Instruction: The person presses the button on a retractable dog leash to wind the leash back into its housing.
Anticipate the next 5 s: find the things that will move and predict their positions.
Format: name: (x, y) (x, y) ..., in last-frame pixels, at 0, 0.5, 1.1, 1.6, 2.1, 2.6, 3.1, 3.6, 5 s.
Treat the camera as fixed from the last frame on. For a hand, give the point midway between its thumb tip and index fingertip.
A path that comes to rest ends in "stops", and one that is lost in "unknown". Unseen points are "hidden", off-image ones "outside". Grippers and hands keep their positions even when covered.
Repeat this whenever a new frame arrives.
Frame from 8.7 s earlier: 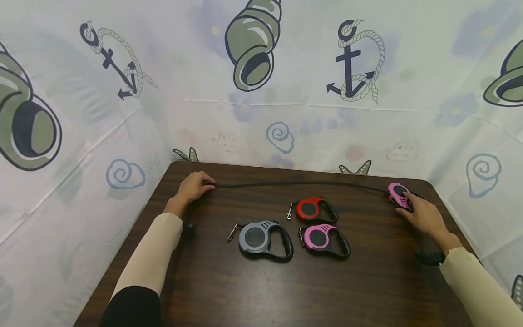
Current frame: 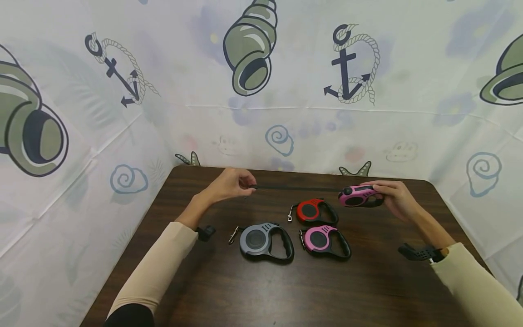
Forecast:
pink and black retractable dog leash: (360, 196) (348, 197) (333, 197) (320, 197) (308, 198) (300, 198) (298, 197) (289, 196) (264, 206)
left hand: (248, 188) (254, 189) (261, 190) (265, 192) (268, 193) (271, 194) (272, 194) (265, 192) (242, 203)

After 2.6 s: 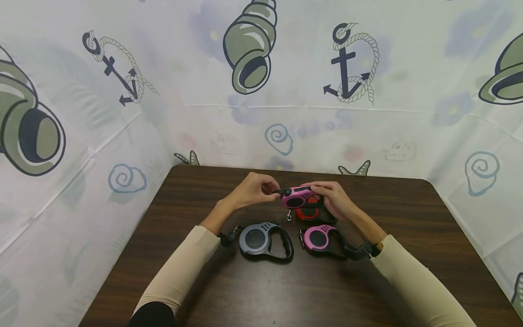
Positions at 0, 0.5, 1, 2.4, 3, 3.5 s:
pink and black retractable dog leash: (300, 197) (297, 196) (289, 195) (264, 205) stops
left hand: (271, 193) (272, 193) (265, 191) (241, 202) stops
right hand: (300, 186) (296, 189) (287, 187) (260, 196) stops

